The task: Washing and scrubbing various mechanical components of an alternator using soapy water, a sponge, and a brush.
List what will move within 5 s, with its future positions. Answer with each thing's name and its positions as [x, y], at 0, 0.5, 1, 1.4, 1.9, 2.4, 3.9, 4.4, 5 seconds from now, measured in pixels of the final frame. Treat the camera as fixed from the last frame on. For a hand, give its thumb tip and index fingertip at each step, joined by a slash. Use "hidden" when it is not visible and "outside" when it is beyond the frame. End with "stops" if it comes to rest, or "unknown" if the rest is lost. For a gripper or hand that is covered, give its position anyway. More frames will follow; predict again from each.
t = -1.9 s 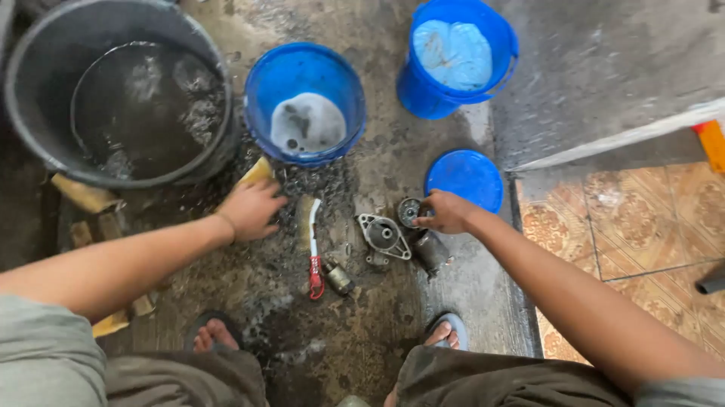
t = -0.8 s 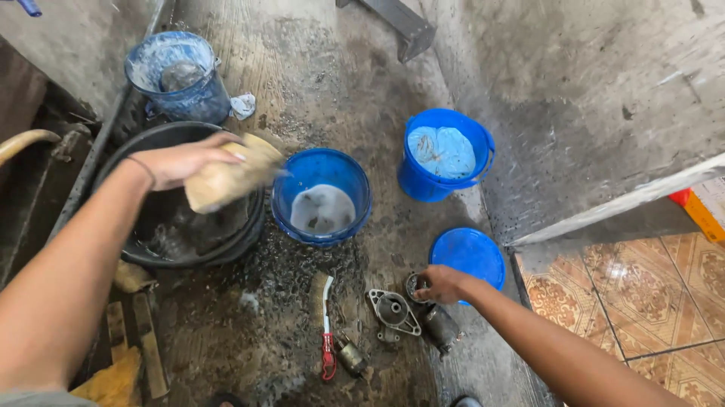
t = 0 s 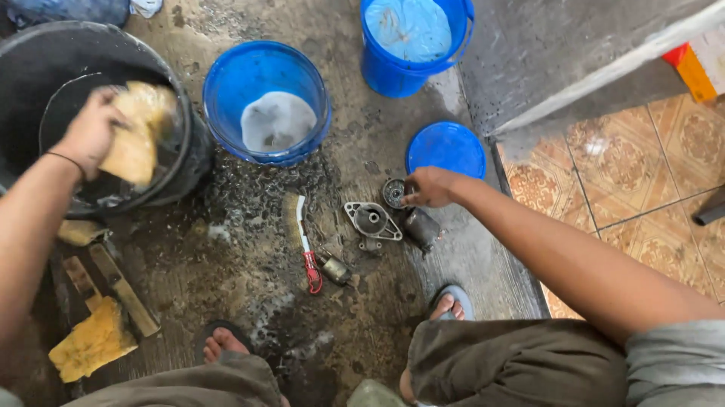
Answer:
soapy yellow sponge: [138, 130] [322, 161] [384, 209] [416, 209] [424, 194] [417, 188] [457, 225] [453, 216] [415, 193]
cylindrical metal solenoid: [334, 269] [334, 269] [334, 269] [334, 269] [334, 269] [334, 269] [334, 269] [341, 263] [354, 261]
left hand: [119, 122]/[121, 91] [353, 157]/[338, 97] [395, 204]/[381, 171] [419, 205]/[422, 188] [421, 183]/[423, 157] [400, 173]/[371, 129] [358, 249]/[344, 238] [328, 275]/[343, 258] [369, 269]/[354, 258]
right hand: [403, 204]/[409, 193] [416, 201]/[419, 192] [423, 189]/[424, 181] [424, 189]/[422, 178] [447, 146]/[411, 167] [432, 158]/[390, 165] [442, 222]/[435, 213] [441, 217]/[430, 192] [416, 194]/[402, 165]

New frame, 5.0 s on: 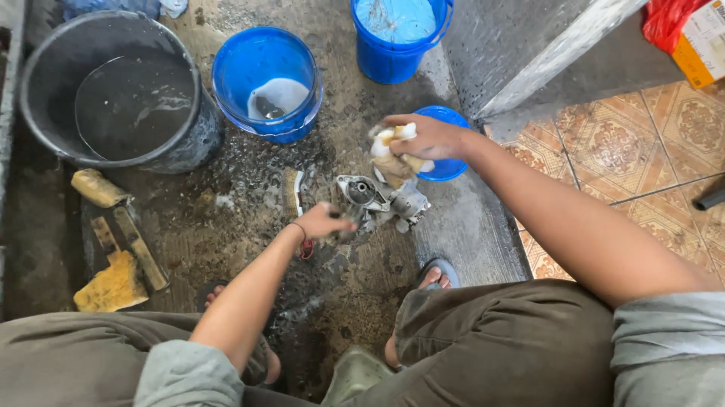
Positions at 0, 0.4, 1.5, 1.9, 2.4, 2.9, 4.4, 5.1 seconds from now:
soapy yellow sponge: [395, 153] [383, 132] [367, 92] [364, 92] [358, 91] [420, 74] [398, 100] [441, 96]
cylindrical metal solenoid: [343, 224] [367, 181] [374, 163] [372, 146] [380, 150] [398, 155] [365, 165] [415, 176]
left hand: [356, 230]/[345, 224] [371, 158]/[375, 169] [370, 142]/[382, 154] [347, 116]/[359, 127] [347, 108]/[355, 116] [368, 108]/[400, 129] [363, 105]/[388, 116] [399, 135]/[425, 156]
right hand: [394, 150]/[385, 128] [384, 132]/[367, 115] [355, 107]/[365, 56] [362, 112]/[350, 73] [342, 128]/[353, 55] [397, 93]/[396, 43] [374, 101]/[373, 70] [420, 71]/[419, 61]

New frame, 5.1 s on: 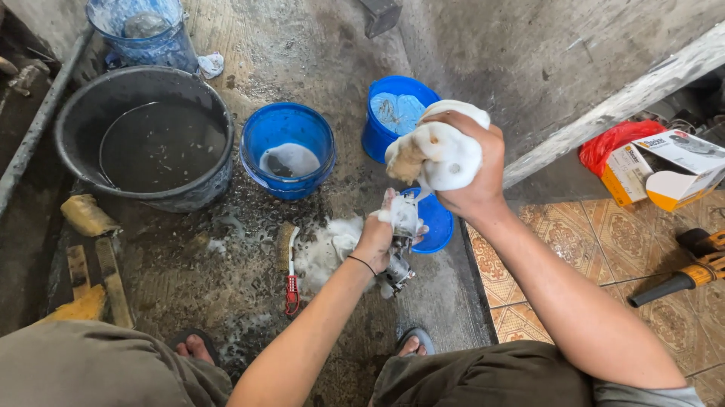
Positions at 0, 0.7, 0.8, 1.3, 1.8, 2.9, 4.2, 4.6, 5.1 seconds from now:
soapy yellow sponge: [431, 155] [418, 155] [405, 171] [383, 182] [397, 158] [349, 235] [256, 243] stops
red-handled wire brush: [290, 267] [290, 267] [290, 267] [290, 267] [290, 267] hidden [365, 165] [362, 170] [353, 180]
cylindrical metal solenoid: [404, 218] [400, 210] [400, 214] [384, 208] [396, 195] [255, 139] [345, 154] [338, 159] [373, 181]
left hand: [388, 191]/[409, 212] [398, 193]/[407, 198] [397, 191]/[407, 197] [378, 168]/[392, 177] [374, 164]/[393, 175] [215, 136]/[251, 119] [315, 130]/[331, 121] [320, 130]/[338, 140] [362, 172]/[373, 173]
right hand: [418, 136]/[416, 131] [396, 157]/[408, 156] [375, 173]/[392, 172] [367, 185]/[364, 165] [391, 139]/[394, 136] [333, 260]/[326, 242] [397, 196]/[400, 189] [391, 191]/[391, 193] [376, 199]/[374, 201]

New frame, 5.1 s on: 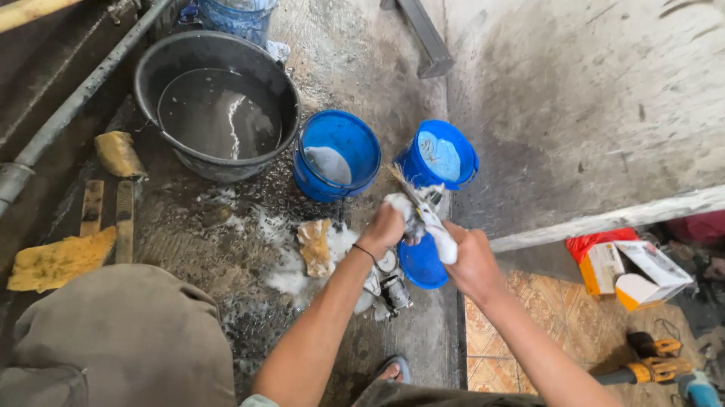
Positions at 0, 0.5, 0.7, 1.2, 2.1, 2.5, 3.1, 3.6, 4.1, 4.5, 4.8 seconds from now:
red-handled wire brush: [427, 215] [426, 218] [415, 232] [472, 192] [432, 204] [426, 217] [443, 203] [485, 228] [364, 273] [359, 264] [371, 262]
cylindrical metal solenoid: [417, 215] [400, 212] [403, 203] [407, 195] [395, 185] [388, 188] [401, 202] [387, 218] [348, 255] [349, 272] [351, 269]
left hand: [412, 203]/[417, 206] [382, 187]/[394, 202] [385, 187]/[395, 199] [392, 172]/[416, 186] [378, 161]/[401, 163] [370, 171]/[388, 187] [393, 189]/[393, 182] [392, 200]/[374, 193] [350, 238]/[344, 242] [339, 240]/[350, 248] [343, 237]/[358, 245]
right hand: [434, 238]/[428, 238] [442, 255]/[433, 245] [436, 267]/[430, 253] [473, 218]/[461, 207] [440, 236]/[437, 204] [435, 244]/[432, 214] [451, 232]/[453, 205] [488, 250]/[490, 225] [379, 285]/[377, 271] [375, 293]/[374, 270] [386, 282]/[384, 267]

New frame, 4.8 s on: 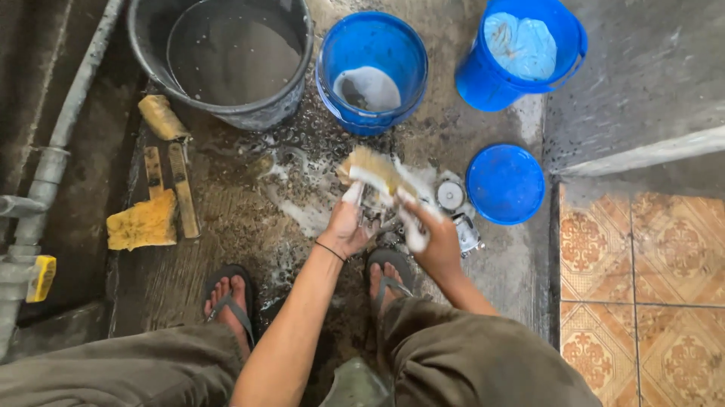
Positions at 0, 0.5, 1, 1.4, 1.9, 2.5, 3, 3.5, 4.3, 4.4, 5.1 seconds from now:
red-handled wire brush: [394, 194] [418, 182] [420, 205] [381, 217] [372, 228] [360, 223] [365, 220] [358, 203] [374, 202] [372, 199] [363, 204]
cylindrical metal solenoid: [369, 206] [363, 180] [334, 180] [332, 220] [326, 238] [331, 225] [333, 221] [337, 217] [346, 212] [342, 210] [327, 193]
left hand: [355, 172]/[376, 178] [346, 166]/[371, 172] [349, 179]/[333, 174] [354, 223]/[330, 212] [346, 244]/[334, 224] [341, 225]/[330, 212] [345, 211]/[331, 213] [346, 219]/[331, 205] [356, 220]/[338, 202] [354, 216]/[336, 200] [331, 185]/[326, 187]
right hand: [404, 219]/[399, 203] [419, 212]/[425, 196] [410, 223]/[421, 202] [382, 232]/[388, 211] [379, 247]/[375, 225] [370, 240]/[359, 220] [372, 233]/[352, 209] [382, 232]/[362, 205] [393, 241]/[381, 201] [378, 220]/[377, 201] [368, 221]/[363, 204]

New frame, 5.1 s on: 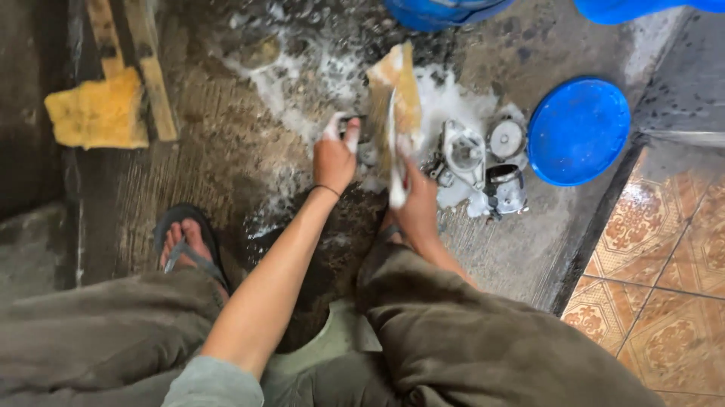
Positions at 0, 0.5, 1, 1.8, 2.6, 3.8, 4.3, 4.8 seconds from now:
red-handled wire brush: [393, 153] [387, 166] [393, 137] [390, 129] [396, 133] [409, 122] outside outside
cylindrical metal solenoid: [349, 127] [338, 125] [346, 126] [351, 128] [354, 136] [354, 138] [356, 153] [357, 154]
left hand: [358, 119]/[347, 116] [348, 116]/[345, 120] [356, 117]/[346, 118] [364, 121]/[346, 114] [366, 133]/[351, 119] [366, 139]/[352, 125] [354, 154]/[342, 138] [356, 149]/[341, 154]
right hand: [395, 176]/[393, 154] [393, 199]/[393, 168] [392, 164]/[398, 135] [390, 157]/[395, 130] [396, 166]/[397, 132] [410, 158]/[414, 121] outside outside

